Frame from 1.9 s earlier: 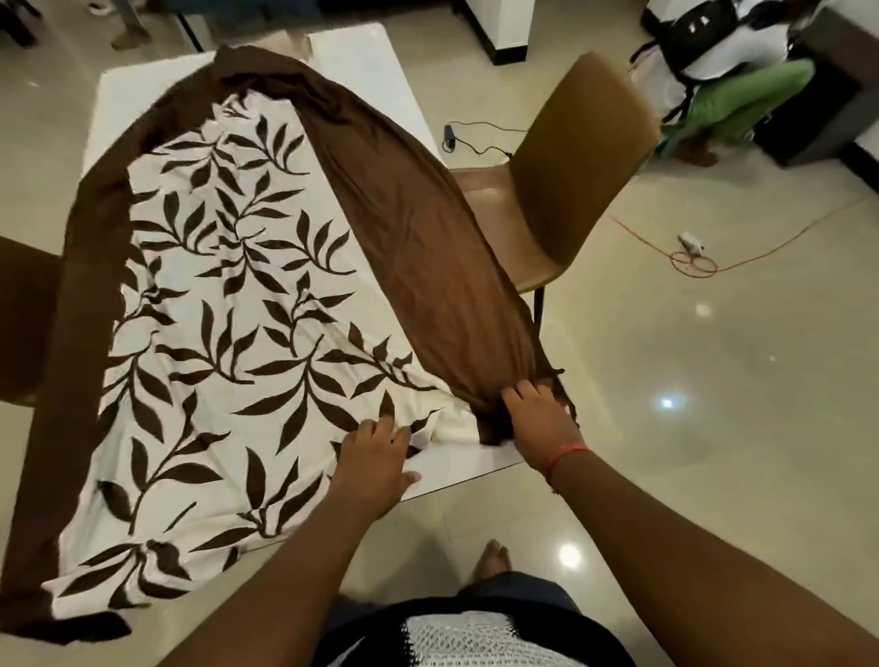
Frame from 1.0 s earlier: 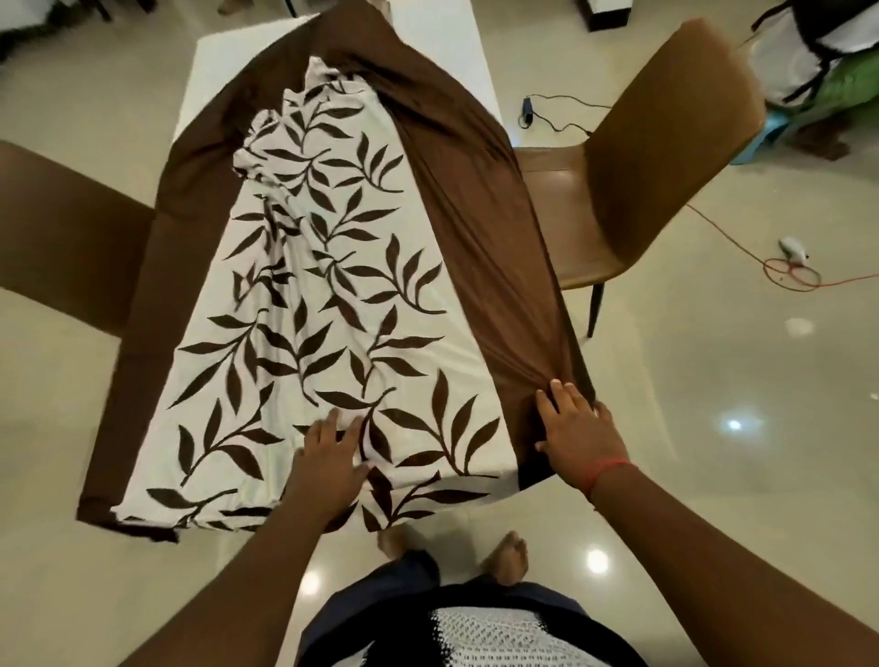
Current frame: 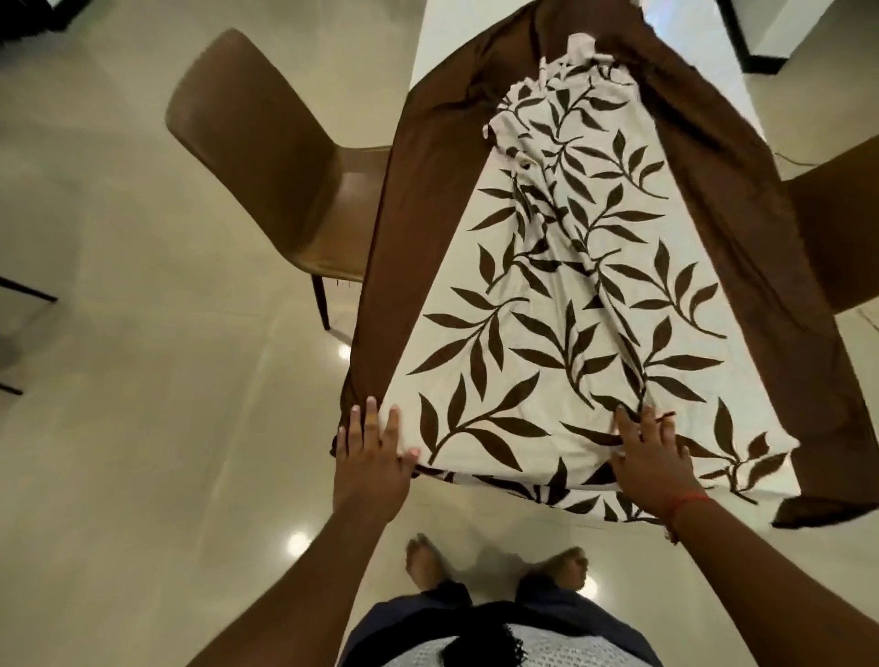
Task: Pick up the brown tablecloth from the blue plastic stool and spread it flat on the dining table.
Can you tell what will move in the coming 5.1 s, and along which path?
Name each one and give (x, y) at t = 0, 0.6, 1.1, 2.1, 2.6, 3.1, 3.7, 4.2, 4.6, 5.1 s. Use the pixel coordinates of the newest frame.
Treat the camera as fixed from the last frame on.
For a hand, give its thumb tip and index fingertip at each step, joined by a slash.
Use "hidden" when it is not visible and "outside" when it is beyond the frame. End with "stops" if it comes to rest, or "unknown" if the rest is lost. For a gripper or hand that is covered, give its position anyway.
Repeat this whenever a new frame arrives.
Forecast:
brown tablecloth with white leaf-patterned panel: (584, 241) (581, 256) (585, 244) outside stops
left hand: (412, 446)/(389, 408) (386, 454)/(375, 421) (382, 429)/(366, 409) outside outside outside outside outside outside outside
right hand: (612, 451)/(622, 407) (600, 478)/(611, 436) (515, 400)/(518, 368) (20, 261)/(53, 224) (46, 106)/(80, 89) outside outside outside outside outside

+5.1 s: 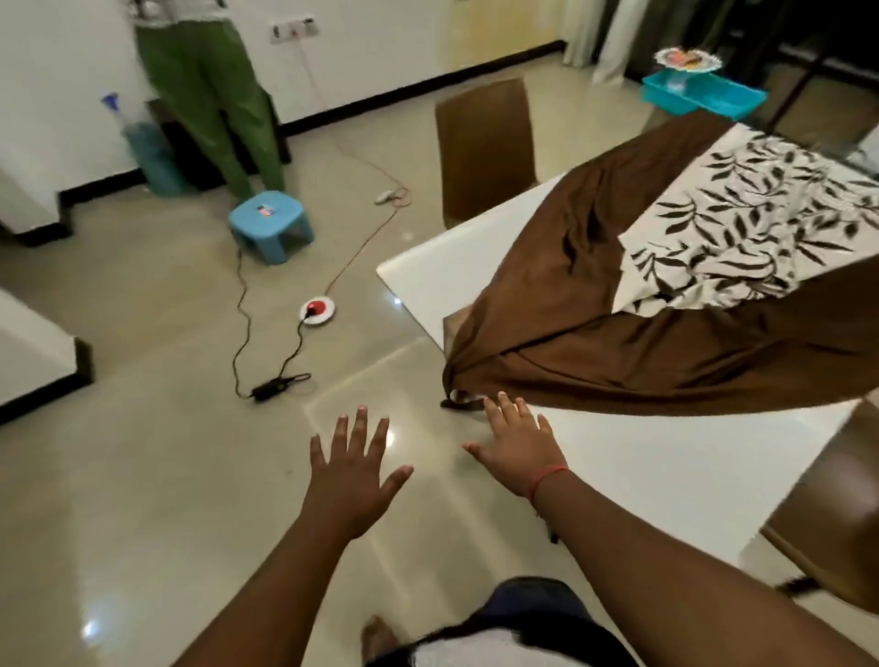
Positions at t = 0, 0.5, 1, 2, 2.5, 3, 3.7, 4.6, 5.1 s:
brown tablecloth with white leaf-patterned panel: (700, 261) (671, 236) (650, 202) (562, 185) (554, 171) (592, 207) (560, 207) (564, 215) (643, 251)
left hand: (406, 466)/(380, 415) (458, 340)/(454, 308) (498, 278)/(495, 285) (396, 222)/(410, 249) (396, 232)/(408, 246) (396, 306)/(402, 315) (344, 254)/(345, 264) (427, 267)/(438, 260) (592, 425)/(575, 429)
right hand: (467, 438)/(489, 397) (537, 330)/(566, 331) (547, 257)/(550, 249) (482, 328)/(516, 330) (468, 308)/(478, 320) (506, 345)/(517, 336) (617, 388)/(629, 384) (579, 414)/(588, 397) (627, 459)/(632, 462)

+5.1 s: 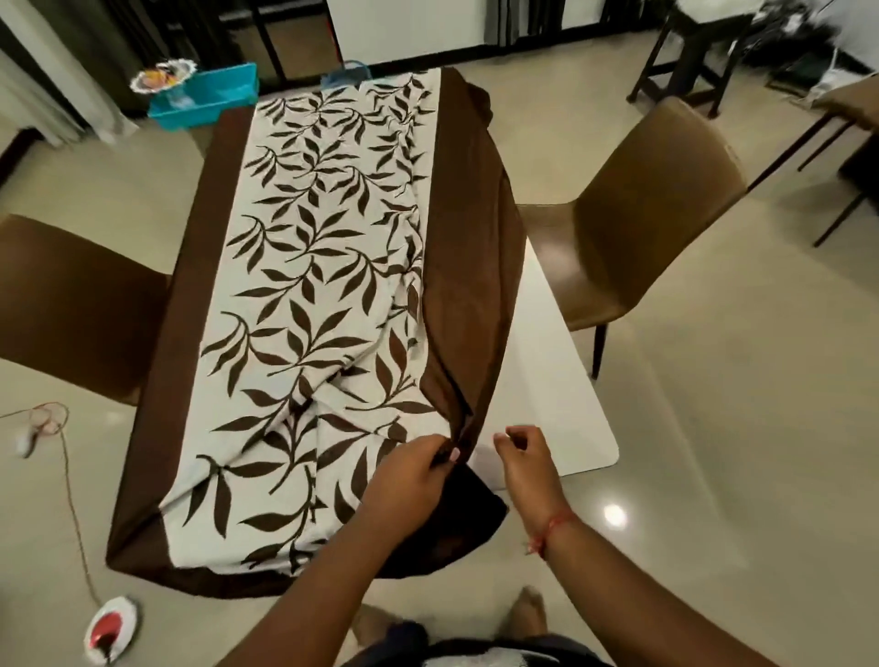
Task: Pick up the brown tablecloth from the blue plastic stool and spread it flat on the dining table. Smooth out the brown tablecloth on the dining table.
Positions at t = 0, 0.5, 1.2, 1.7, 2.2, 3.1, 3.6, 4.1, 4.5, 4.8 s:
brown tablecloth with white leaf-patterned panel: (323, 303) (332, 276) (376, 283) (374, 309) (302, 326) (334, 280) stops
left hand: (453, 448)/(449, 466) (503, 465)/(511, 484) (505, 503)/(494, 453) (420, 580)/(394, 534) (191, 628)/(166, 586) outside outside outside outside outside
right hand: (495, 432)/(498, 426) (602, 407)/(592, 398) (597, 481)/(592, 452) (558, 492)/(540, 458) (428, 501)/(433, 469) outside outside outside outside outside/(36, 175)

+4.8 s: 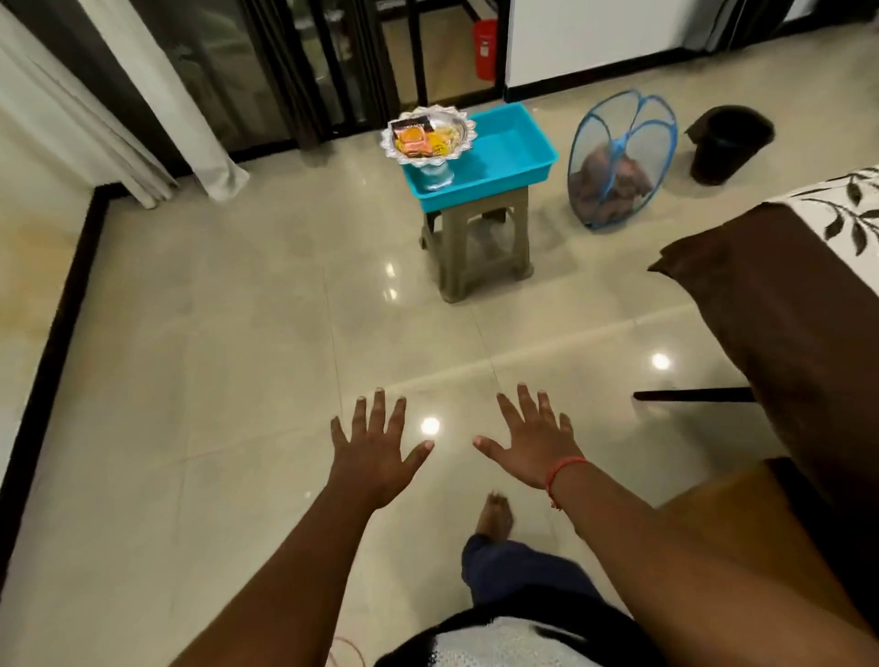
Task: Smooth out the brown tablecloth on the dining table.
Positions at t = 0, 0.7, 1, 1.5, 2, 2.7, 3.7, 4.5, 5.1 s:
brown tablecloth with white leaf-patterned panel: (803, 316) (803, 316) (803, 316) (803, 316) (803, 316) (803, 316) outside outside outside
left hand: (428, 439)/(400, 394) (541, 172)/(538, 154) (623, 137)/(629, 119) (767, 92)/(785, 79) outside outside outside outside outside
right hand: (477, 435)/(502, 391) (580, 187)/(615, 183) (636, 154)/(672, 156) (795, 113)/(837, 129) outside outside outside outside (836, 211)/(842, 242)

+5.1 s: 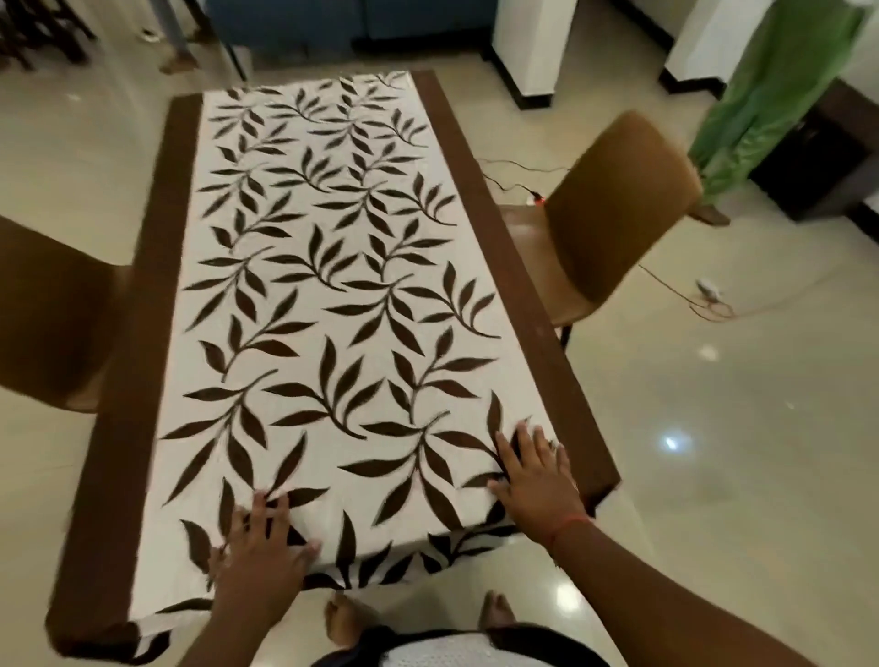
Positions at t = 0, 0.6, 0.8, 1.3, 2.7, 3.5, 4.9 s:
brown tablecloth with white leaf-patterned panel: (330, 268) (338, 310) (307, 317) (257, 342) (350, 361) (294, 362) (313, 274)
left hand: (319, 540)/(289, 496) (273, 579)/(246, 539) (221, 581)/(196, 541) (163, 634)/(152, 578) (252, 619)/(258, 556) (198, 584)/(186, 532) (334, 518)/(308, 471)
right hand: (492, 476)/(502, 430) (493, 487)/(498, 445) (446, 486)/(447, 440) (385, 535)/(395, 480) (518, 520)/(486, 479) (393, 514)/(401, 464) (474, 483)/(481, 431)

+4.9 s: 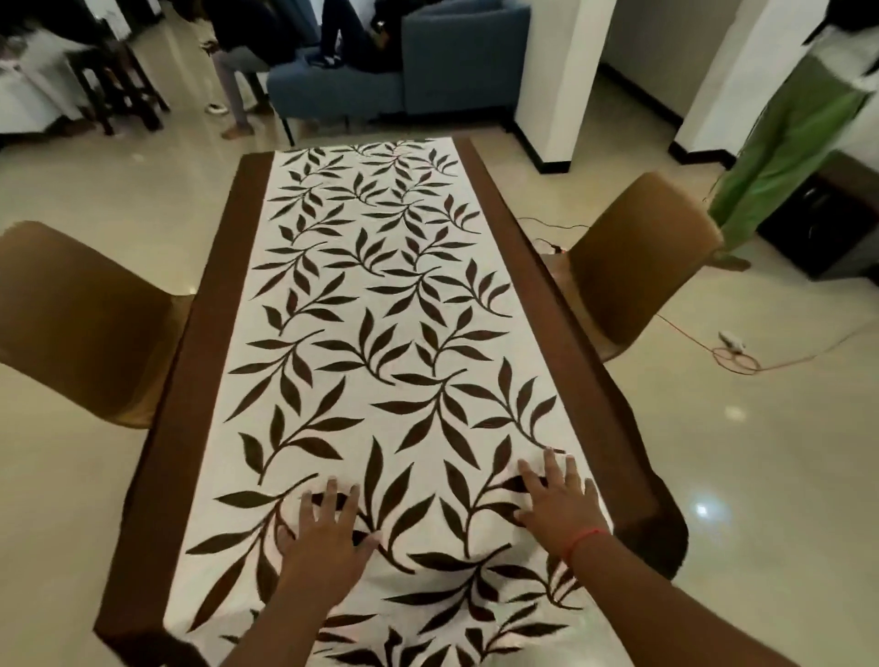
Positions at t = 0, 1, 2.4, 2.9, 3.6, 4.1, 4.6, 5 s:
brown tablecloth with white leaf-patterned panel: (378, 296) (370, 256) (353, 244) (357, 234) (392, 301) (392, 322) (367, 397) (364, 406)
left hand: (378, 533)/(353, 485) (338, 327)/(325, 308) (270, 244)/(251, 234) (294, 321)/(278, 339) (367, 543)/(337, 513) (376, 581)/(343, 546) (289, 571)/(272, 531) (264, 591)/(255, 544)
right hand: (516, 507)/(522, 456) (420, 304)/(432, 282) (385, 220)/(401, 206) (425, 303)/(436, 280) (525, 504)/(524, 467) (539, 545)/(533, 495) (470, 535)/(470, 489) (456, 535)/(456, 493)

